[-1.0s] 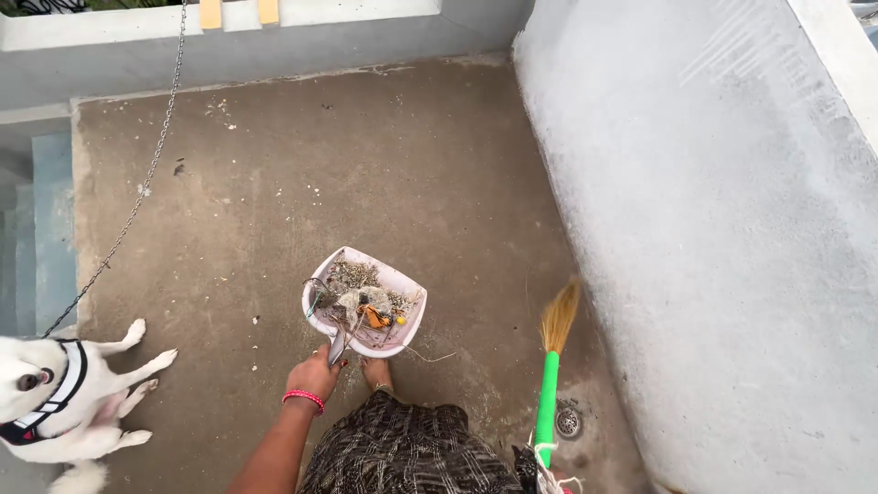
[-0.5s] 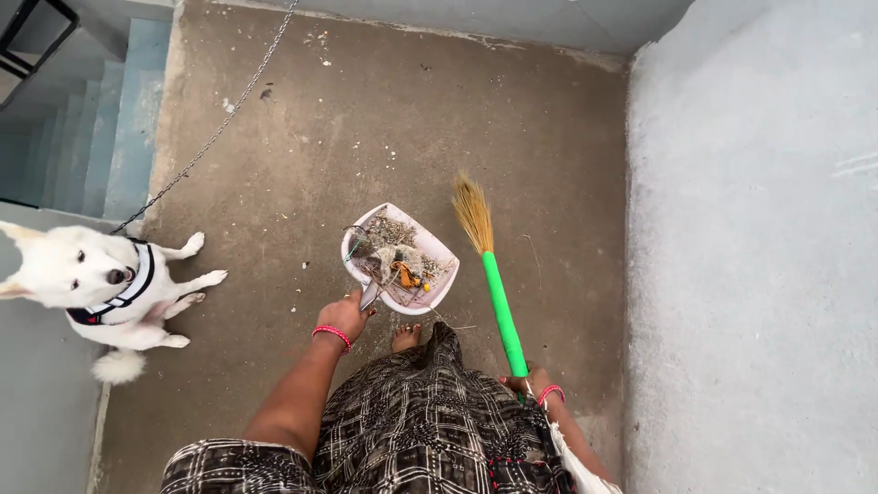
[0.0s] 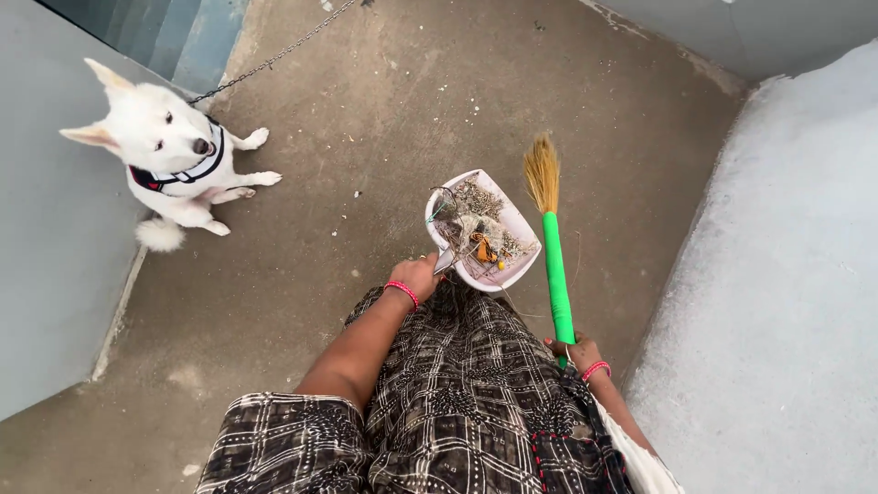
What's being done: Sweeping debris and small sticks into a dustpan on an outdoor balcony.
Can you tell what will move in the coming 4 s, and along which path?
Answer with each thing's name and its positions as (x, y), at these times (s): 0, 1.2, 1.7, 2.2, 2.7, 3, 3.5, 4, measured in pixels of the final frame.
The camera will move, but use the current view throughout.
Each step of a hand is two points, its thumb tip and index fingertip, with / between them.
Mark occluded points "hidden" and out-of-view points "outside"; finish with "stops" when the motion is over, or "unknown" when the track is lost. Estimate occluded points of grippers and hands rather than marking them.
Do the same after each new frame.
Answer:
pale pink dustpan with debris: (480, 231) (397, 185) (430, 173) (454, 152) (463, 167) (440, 187) (366, 260) (332, 263)
grass broom with green handle: (553, 251) (481, 206) (635, 166) (574, 161) (601, 237) (568, 204) (494, 244) (497, 248)
left hand: (439, 277)/(432, 264) (408, 242)/(383, 237) (429, 230)/(408, 221) (447, 209)/(428, 195) (438, 226)/(427, 214) (431, 254)/(414, 241) (372, 325)/(349, 307) (334, 327)/(310, 313)
right hand: (548, 340)/(560, 341) (522, 248)/(517, 241) (596, 229)/(610, 210) (598, 239)/(593, 215) (596, 264)/(600, 249) (567, 271)/(571, 247) (540, 328)/(530, 304) (535, 263)/(524, 252)

